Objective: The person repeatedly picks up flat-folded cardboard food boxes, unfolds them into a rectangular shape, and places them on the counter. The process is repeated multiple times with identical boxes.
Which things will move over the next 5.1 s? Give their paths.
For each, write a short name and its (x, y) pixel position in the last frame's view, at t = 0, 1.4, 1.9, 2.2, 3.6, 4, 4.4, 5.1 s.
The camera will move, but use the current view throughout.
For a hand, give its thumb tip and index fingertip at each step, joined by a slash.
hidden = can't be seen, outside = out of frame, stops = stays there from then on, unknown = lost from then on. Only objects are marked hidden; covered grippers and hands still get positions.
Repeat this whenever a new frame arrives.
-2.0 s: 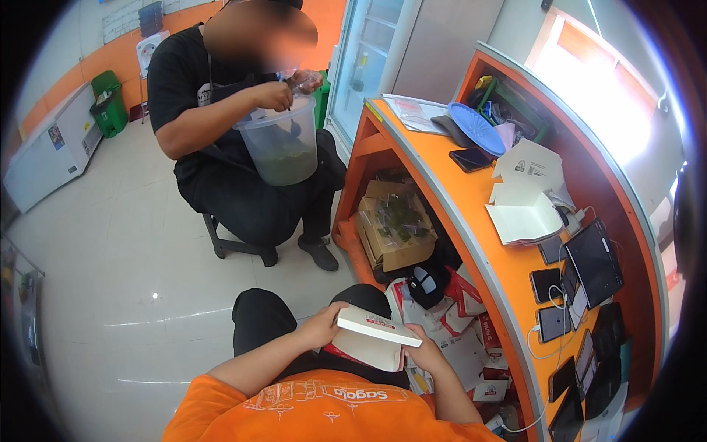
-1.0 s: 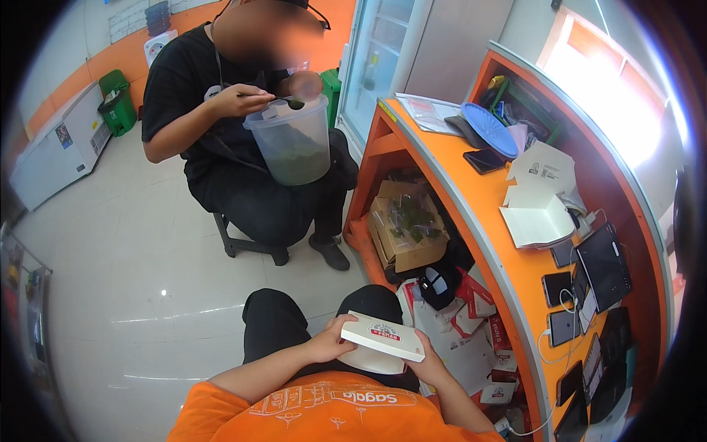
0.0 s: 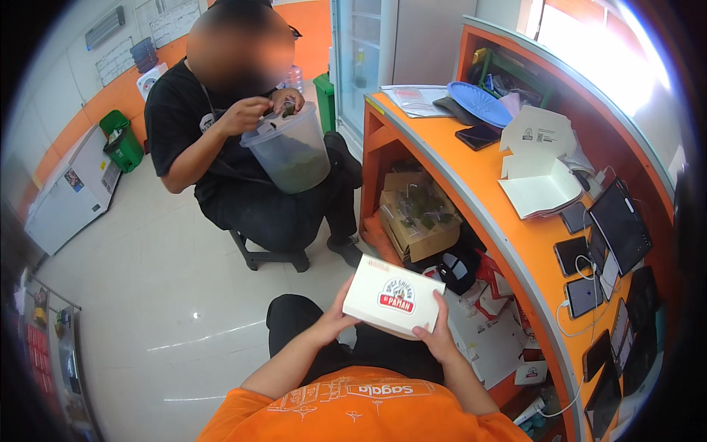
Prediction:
red and white cardboard food box: (393, 298) (343, 269) (377, 282) (378, 281) (330, 293) (336, 282) (415, 296) (415, 276)
left hand: (363, 320)/(353, 277) (350, 308)/(310, 271) (385, 321)/(353, 280) (381, 317)/(349, 277) (265, 268)/(275, 248) (272, 268)/(294, 256) (331, 320)/(331, 317) (340, 335)/(340, 330)
right hand: (410, 332)/(433, 294) (358, 334)/(388, 274) (358, 336)/(387, 278) (356, 337)/(389, 271) (351, 331)/(366, 278) (368, 310)/(397, 269) (454, 295)/(445, 293) (417, 317)/(424, 305)

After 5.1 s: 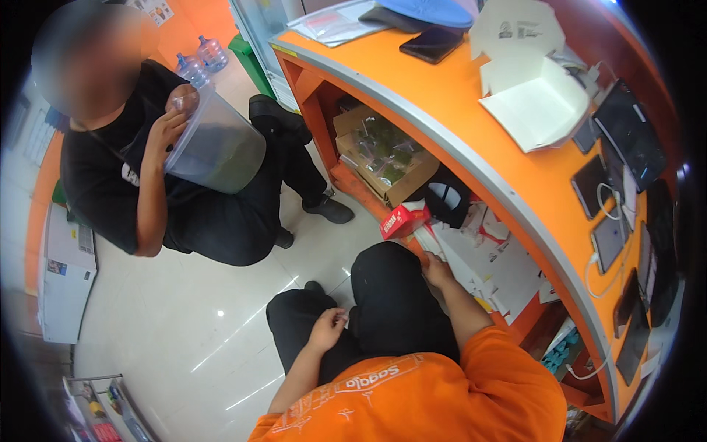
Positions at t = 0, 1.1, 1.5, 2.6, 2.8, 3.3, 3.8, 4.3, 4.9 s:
red and white cardboard food box: (405, 221) (371, 239) (362, 222) hidden hidden hidden hidden hidden hidden
red and white cardboard food box: (528, 80) (528, 80) (528, 80) (523, 77) (502, 70) (499, 75) (494, 73) (497, 70) (510, 74)
left hand: (345, 319)/(344, 312) (358, 302)/(363, 301) (355, 296)/(358, 297) (346, 292)/(344, 289) (342, 302)/(343, 297) (373, 221)/(374, 193) (485, 90)/(451, 59) (486, 92)/(455, 58) (484, 99)/(464, 71)
right hand: (422, 266)/(425, 250) (368, 260)/(357, 235) (376, 237)/(378, 215) (528, 11)/outside (504, 16)/outside (516, 43)/(499, 18) (496, 21)/outside (516, 27)/(513, 17) (528, 6)/(529, 0)

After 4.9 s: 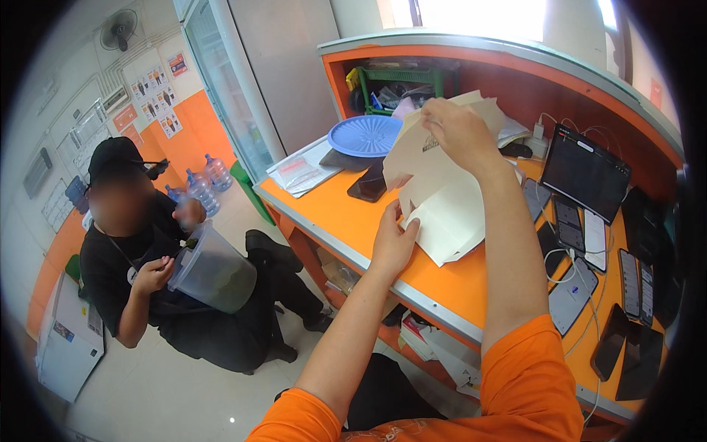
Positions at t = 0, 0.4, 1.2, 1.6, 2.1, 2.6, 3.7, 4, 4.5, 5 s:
red and white cardboard food box: (442, 186) (440, 189) (449, 181) (451, 189) (450, 190) (454, 180) (256, 357) (301, 393) (312, 393) (317, 413)
left hand: (415, 222)/(398, 199) (416, 221)/(394, 191) (419, 221)/(401, 200) (421, 229)/(407, 212) (420, 234)/(408, 215) (420, 215)/(401, 209) (291, 424)/(303, 423) (305, 426)/(318, 431) outside unknown
right hand: (428, 123)/(429, 116) (423, 120)/(423, 114) (449, 116)/(448, 114) (444, 130)/(444, 130) (444, 134)/(446, 136) (450, 112)/(451, 110) (333, 426)/(304, 408) (314, 425)/(307, 410) (321, 418)/(325, 412) (333, 431)/(337, 429)

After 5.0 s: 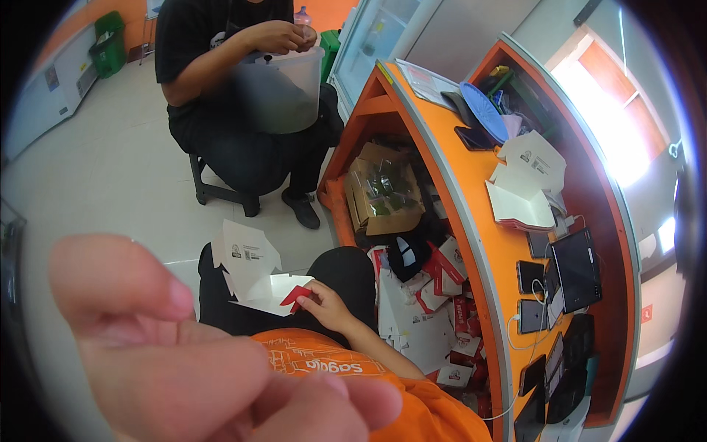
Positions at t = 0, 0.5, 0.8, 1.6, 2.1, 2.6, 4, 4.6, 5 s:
red and white cardboard food box: (263, 276) (268, 272) (268, 275) (270, 283) (280, 290) (281, 289) (276, 291) (273, 289) (271, 287)
left hand: (341, 389)/outside (362, 376)/(416, 406) (333, 302)/(364, 263) (281, 312)/(274, 307) (286, 303)/(281, 305) (290, 296)/(288, 299) (281, 317)/(281, 319) (283, 316)/(286, 314) (283, 313)/(291, 311)
right hand: (297, 298)/(298, 299) (304, 299)/(304, 299) (320, 287)/(318, 280) (325, 295)/(320, 296) (336, 291)/(329, 293) (314, 290)/(319, 287) (307, 306)/(314, 300) (304, 311)/(305, 304) (308, 309)/(308, 303)

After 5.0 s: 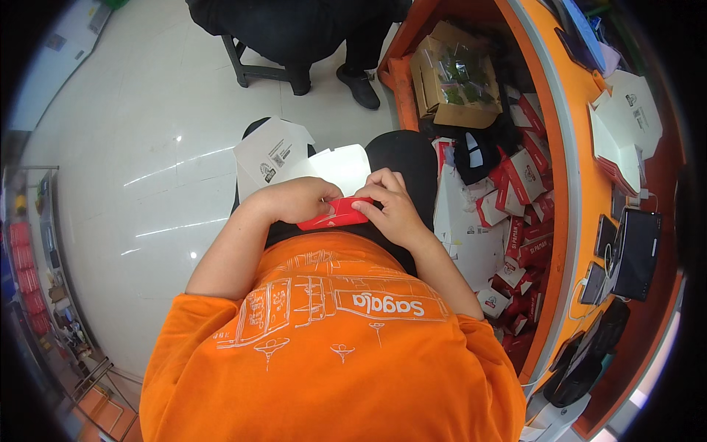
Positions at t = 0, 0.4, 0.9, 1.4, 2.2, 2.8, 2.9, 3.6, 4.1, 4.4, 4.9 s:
red and white cardboard food box: (313, 176) (309, 169) (314, 184) (377, 128) (390, 123) (348, 128) (345, 123) (371, 111) (373, 110) (365, 110) (363, 116)
left hand: (326, 209)/(337, 206) (326, 208)/(335, 204) (323, 190)/(338, 186) (326, 135)/(331, 109) (302, 130)/(281, 97) (322, 142)/(312, 116) (325, 141)/(316, 117) (346, 146)/(333, 118) (346, 147)/(335, 119) (323, 137)/(328, 118) (323, 146)/(333, 132)
right hand: (356, 207)/(357, 199) (354, 208)/(355, 201) (345, 218)/(338, 183) (382, 179)/(426, 133) (387, 178)/(413, 148) (360, 196)/(364, 171) (361, 193)/(358, 173) unknown

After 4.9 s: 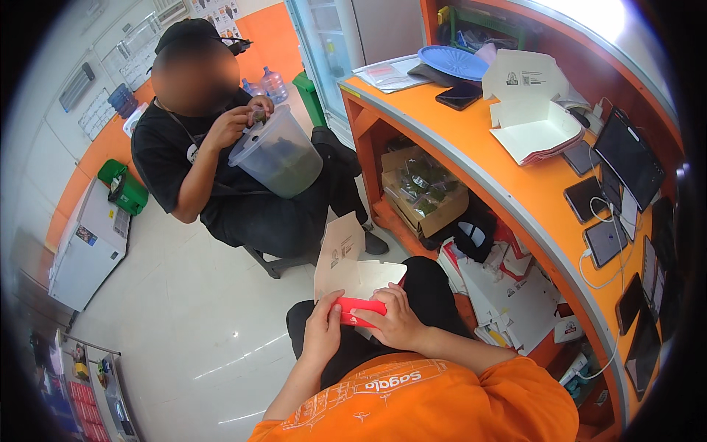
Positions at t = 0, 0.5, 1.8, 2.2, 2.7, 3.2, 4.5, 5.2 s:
red and white cardboard food box: (353, 276) (350, 274) (349, 314) (353, 301) (357, 317) (346, 319) (331, 326) (331, 331)
left hand: (338, 307)/(341, 295) (328, 303)/(315, 294) (320, 306)/(325, 299) (289, 306)/(306, 289) (320, 307)/(316, 295) (290, 308)/(291, 296) (290, 315)/(292, 313) (303, 311)/(301, 311)
right hand: (365, 325)/(355, 313) (363, 323)/(355, 300) (387, 306)/(372, 277) (388, 269)/(382, 270) (381, 286)/(375, 283) (373, 295)/(369, 284) (342, 278)/(341, 282) (340, 291)/(346, 289)

